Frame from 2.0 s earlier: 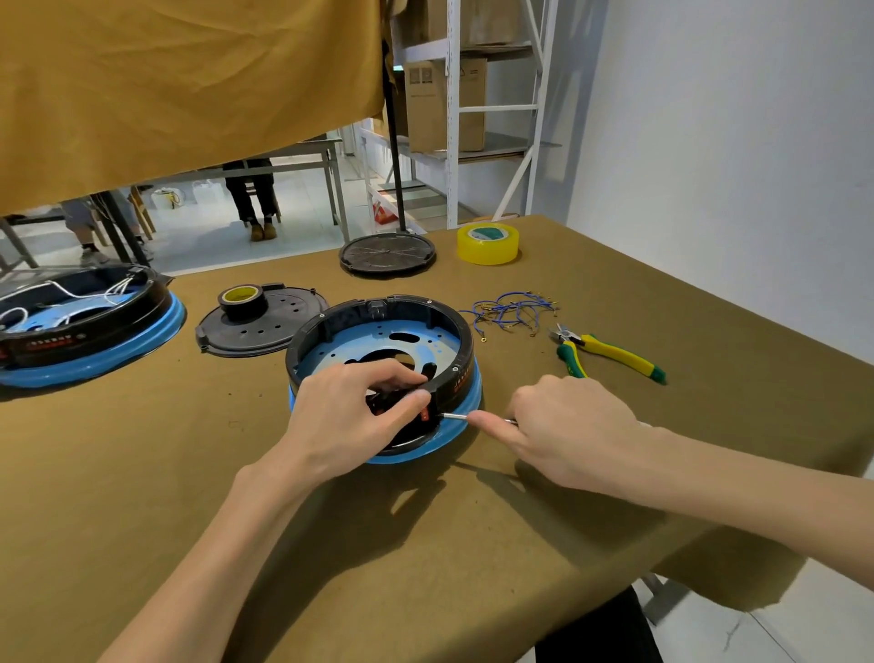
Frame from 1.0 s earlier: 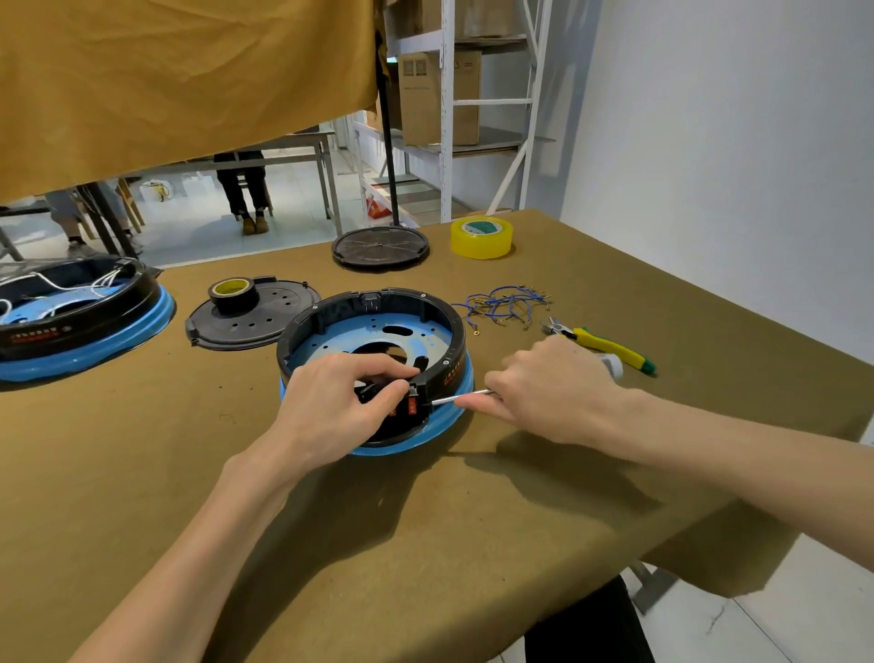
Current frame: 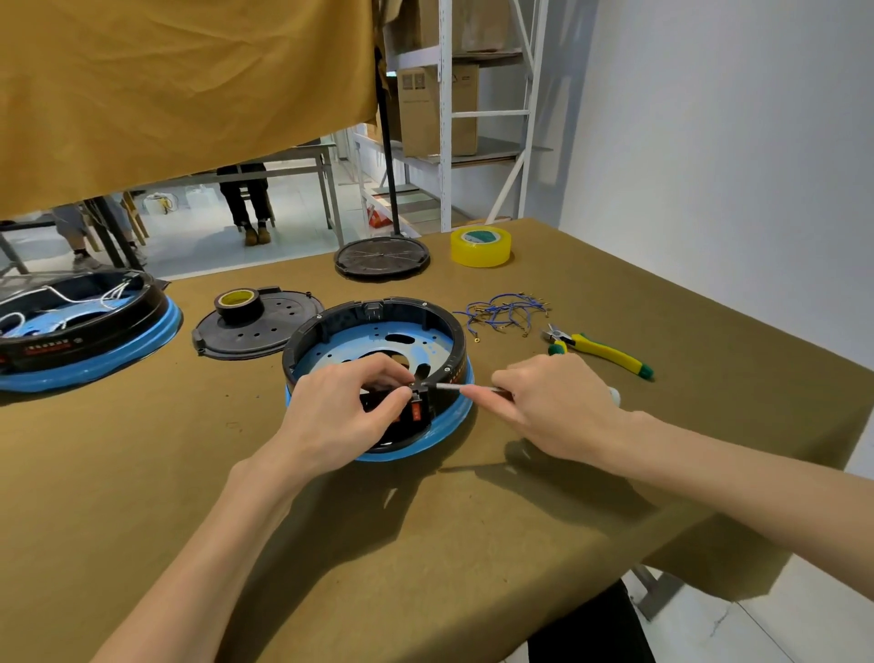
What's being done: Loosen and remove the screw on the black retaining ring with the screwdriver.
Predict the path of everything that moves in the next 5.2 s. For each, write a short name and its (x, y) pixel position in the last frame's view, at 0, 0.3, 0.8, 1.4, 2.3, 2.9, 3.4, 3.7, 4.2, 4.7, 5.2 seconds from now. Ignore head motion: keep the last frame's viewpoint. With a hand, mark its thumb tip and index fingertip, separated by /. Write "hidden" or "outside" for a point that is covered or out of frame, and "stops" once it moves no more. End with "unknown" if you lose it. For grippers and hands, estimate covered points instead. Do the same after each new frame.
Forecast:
round black and blue appliance housing: (378, 377) (377, 379) (374, 382) (361, 386) (347, 405) (344, 406) stops
gray and white screwdriver: (522, 391) (511, 404) (485, 384) (507, 438) (504, 427) (490, 416) (462, 435) (503, 435) (515, 408) stops
black and red rocker switch: (417, 409) (415, 413) (416, 414) (448, 386) (447, 365) (443, 361) (445, 358) (436, 359) (436, 354) (484, 327) (500, 335)
black and red rocker switch: hidden hidden (396, 417) (438, 394) (444, 380) (441, 375) stops
left hand: (406, 385)/(414, 374) (402, 406)/(410, 383) (403, 410)/(411, 369) (427, 383)/(418, 383) (423, 352)/(426, 333) (419, 350)/(418, 338) (415, 349)/(417, 336) (410, 338)/(406, 329) (439, 380)/(421, 342) (436, 387)/(428, 354) (434, 385)/(430, 353)
right hand: (465, 390)/(516, 409) (459, 397)/(506, 418) (451, 371)/(470, 402) (477, 405)/(466, 421) (473, 403)/(463, 417) (460, 393)/(451, 404) (439, 406)/(432, 422) (481, 396)/(482, 401) (437, 352)/(432, 331) (486, 325)/(478, 317) (503, 325)/(506, 313)

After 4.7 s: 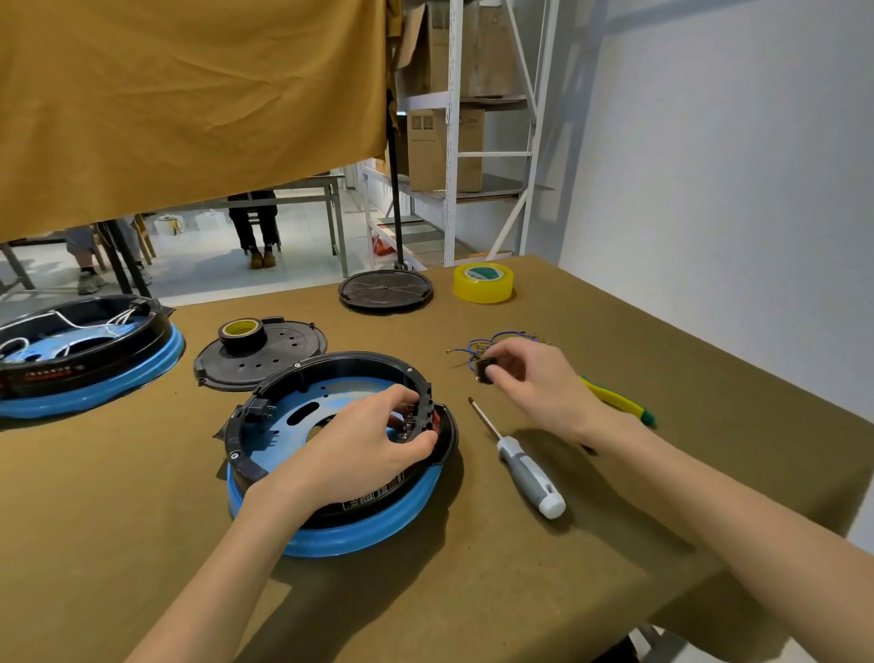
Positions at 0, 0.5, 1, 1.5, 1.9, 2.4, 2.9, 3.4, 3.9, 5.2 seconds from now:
round black and blue appliance housing: (340, 446) (338, 445) (340, 445) (331, 444) (336, 418) (336, 421) (335, 421) (335, 420) (345, 425) (357, 426)
gray and white screwdriver: (515, 455) (515, 455) (523, 435) (515, 456) (499, 462) (480, 462) (470, 421) (455, 397) (483, 419) (504, 437)
black and red rocker switch: (436, 420) (436, 420) (435, 432) (413, 455) hidden hidden hidden hidden (398, 460) (398, 460)
left hand: (437, 431)/(430, 395) (435, 428)/(432, 394) (426, 444)/(451, 424) (418, 439)/(412, 441) (386, 437)/(383, 426) (382, 441)/(377, 415) (379, 443)/(377, 421) (374, 441)/(377, 411) (382, 450)/(392, 407) (402, 444)/(404, 416)
right hand: (488, 367)/(480, 359) (504, 366)/(508, 354) (509, 409)/(506, 423) (481, 433)/(480, 459) (463, 445)/(470, 466) (449, 447)/(471, 469) (424, 435)/(467, 428) (414, 415)/(460, 398) (436, 434)/(485, 426) (447, 451)/(512, 450)

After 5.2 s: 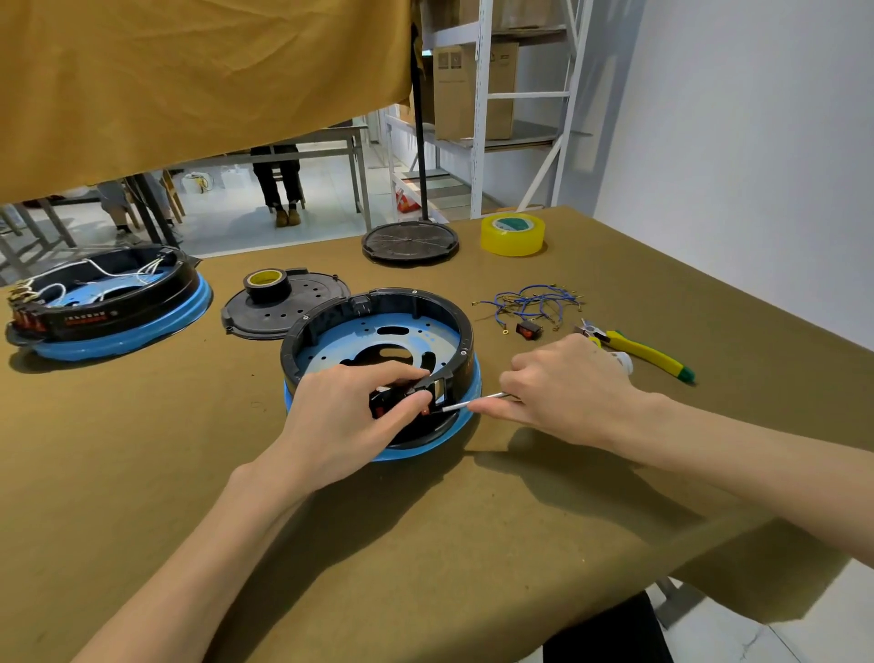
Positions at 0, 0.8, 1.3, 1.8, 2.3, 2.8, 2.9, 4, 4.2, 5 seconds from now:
round black and blue appliance housing: (381, 372) (381, 373) (381, 370) (379, 370) (379, 369) (381, 371) (380, 371) (388, 381) (389, 382) (365, 390)
gray and white screwdriver: (534, 385) (533, 409) (527, 392) (513, 370) (500, 361) (527, 379) (528, 375) (561, 467) (561, 480) (515, 440)
black and red rocker switch: (425, 409) (425, 409) (425, 409) (425, 409) (425, 409) (425, 409) (425, 409) (468, 394) (474, 394) (464, 363)
left hand: (426, 391)/(428, 364) (422, 375)/(427, 373) (421, 376)/(430, 373) (415, 373)/(425, 373) (420, 370)/(437, 370) (424, 375)/(427, 378) (424, 376)/(428, 378) (448, 384)/(447, 350) (457, 380)/(468, 374) (465, 359)/(449, 354)
right hand: (472, 399)/(540, 402) (476, 407)/(541, 422) (472, 403)/(535, 411) (463, 384)/(511, 375) (454, 377)/(495, 366) (475, 387)/(530, 395) (474, 383)/(529, 387) (512, 419)/(525, 480) (509, 430)/(518, 493) (486, 394)/(487, 408)

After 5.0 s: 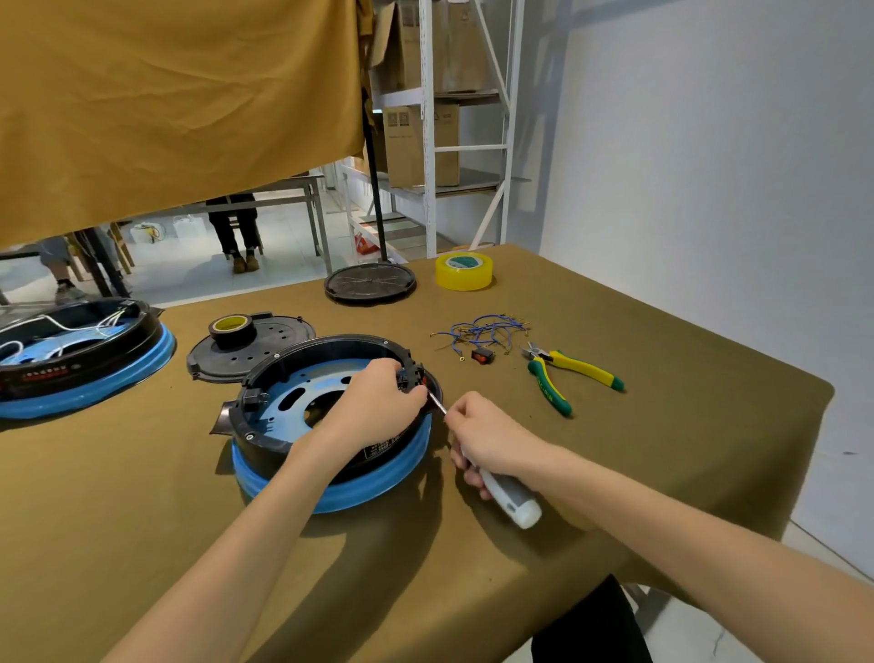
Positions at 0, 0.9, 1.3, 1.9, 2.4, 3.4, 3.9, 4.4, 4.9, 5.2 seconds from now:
gray and white screwdriver: (472, 451) (470, 438) (452, 451) (479, 455) (491, 429) (491, 429) (487, 418) (499, 415) (494, 406) (473, 387)
black and red rocker switch: (423, 387) (421, 383) (420, 382) (427, 389) (432, 401) (430, 406) (428, 406) (399, 425) stops
left hand: (425, 383)/(409, 379) (419, 388)/(396, 356) (417, 387)/(393, 354) (430, 368)/(398, 372) (426, 399)/(420, 396) (419, 402)/(422, 401) (418, 401)/(420, 392) (386, 420)/(404, 408) stops
right hand: (445, 413)/(447, 426) (440, 410)/(438, 423) (431, 403)/(434, 431) (458, 412)/(464, 420) (448, 373)/(447, 366) (422, 410)/(425, 402) (469, 414)/(475, 412) (466, 411)/(478, 424) (455, 406)/(478, 415) (432, 378)/(480, 393)

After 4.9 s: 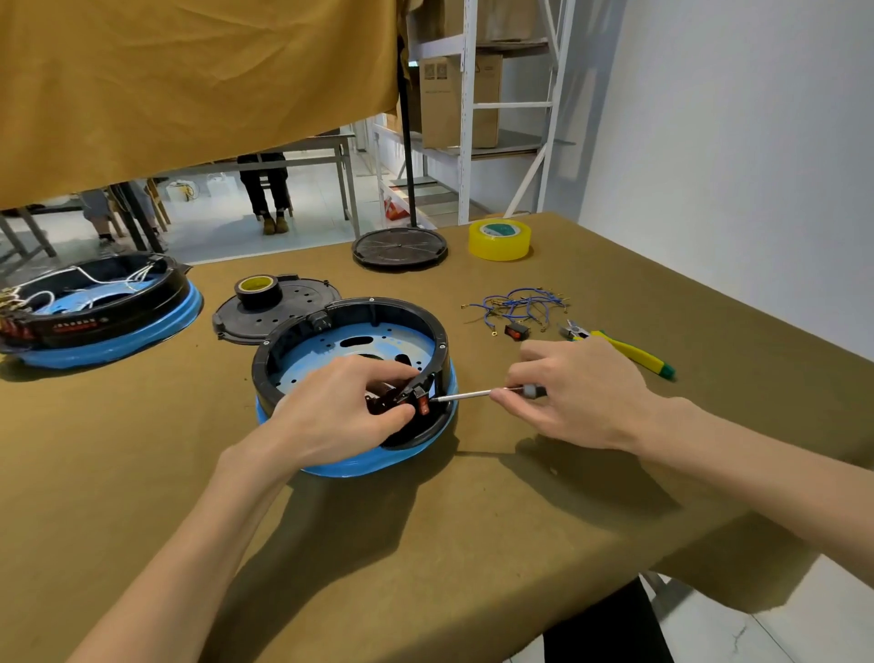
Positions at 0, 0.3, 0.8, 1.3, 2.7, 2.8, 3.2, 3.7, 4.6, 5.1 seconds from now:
gray and white screwdriver: (533, 390) (509, 366) (483, 357) (500, 367) (528, 374) (528, 374) (529, 375) (519, 397) (535, 418) (534, 410)
black and red rocker switch: (423, 405) (423, 404) (425, 403) (430, 409) (532, 323) (536, 324) (540, 331) stops
left hand: (414, 403)/(435, 372) (414, 402)/(436, 377) (421, 407)/(431, 376) (423, 407)/(428, 376) (427, 396)/(414, 389) (427, 395)/(414, 389) (428, 397)/(408, 395) (416, 398)/(403, 361) (393, 389)/(406, 375) (394, 396)/(411, 387)
right hand: (490, 386)/(513, 397) (464, 354)/(515, 373) (457, 328)/(476, 360) (471, 340)/(492, 378) (531, 316)/(544, 325) (536, 317)/(553, 325) (514, 385)/(521, 378) (516, 415)/(513, 398) (517, 427)/(536, 430) (515, 417)/(533, 424)

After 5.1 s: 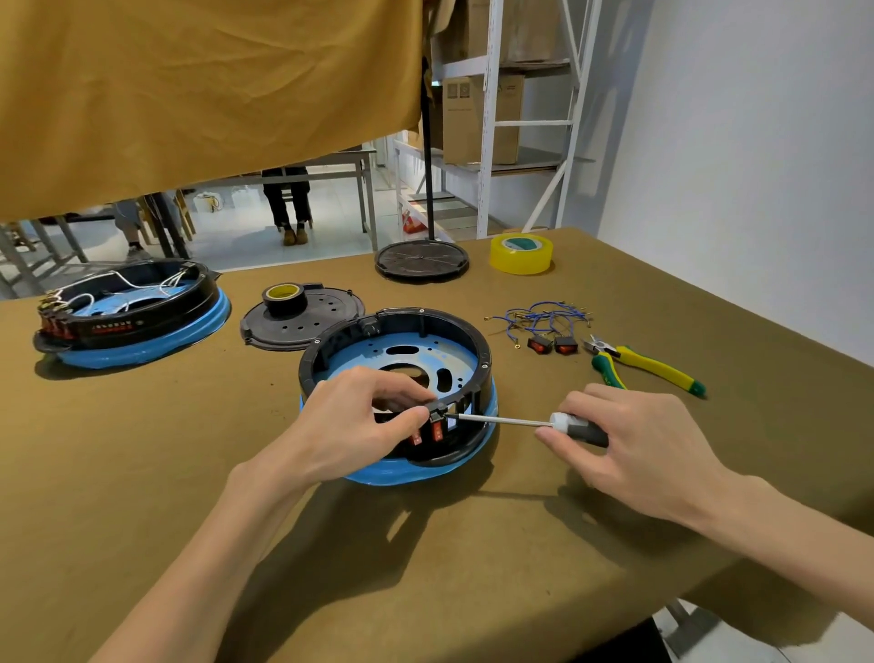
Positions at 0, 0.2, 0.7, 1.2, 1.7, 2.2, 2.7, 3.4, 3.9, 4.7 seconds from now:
gray and white screwdriver: (563, 424) (562, 425) (535, 385) (546, 378) (539, 382) (566, 376) (557, 376) (528, 367) (541, 372) (564, 404)
left hand: (422, 404)/(438, 397) (423, 406)/(439, 397) (424, 408)/(443, 400) (434, 413)/(451, 402) (437, 408)/(450, 398) (434, 410)/(444, 403) (445, 430)/(448, 404) (455, 432)/(453, 390) (452, 429)/(457, 389) (468, 421)/(454, 394)
right hand: (546, 429)/(562, 438) (541, 430)/(561, 435) (497, 394)/(548, 387) (530, 340)/(553, 383) (522, 350)/(541, 386) (553, 334)/(577, 375) (540, 335)/(568, 376) (513, 328)/(528, 367) (523, 333)/(542, 375) (515, 388)/(561, 429)

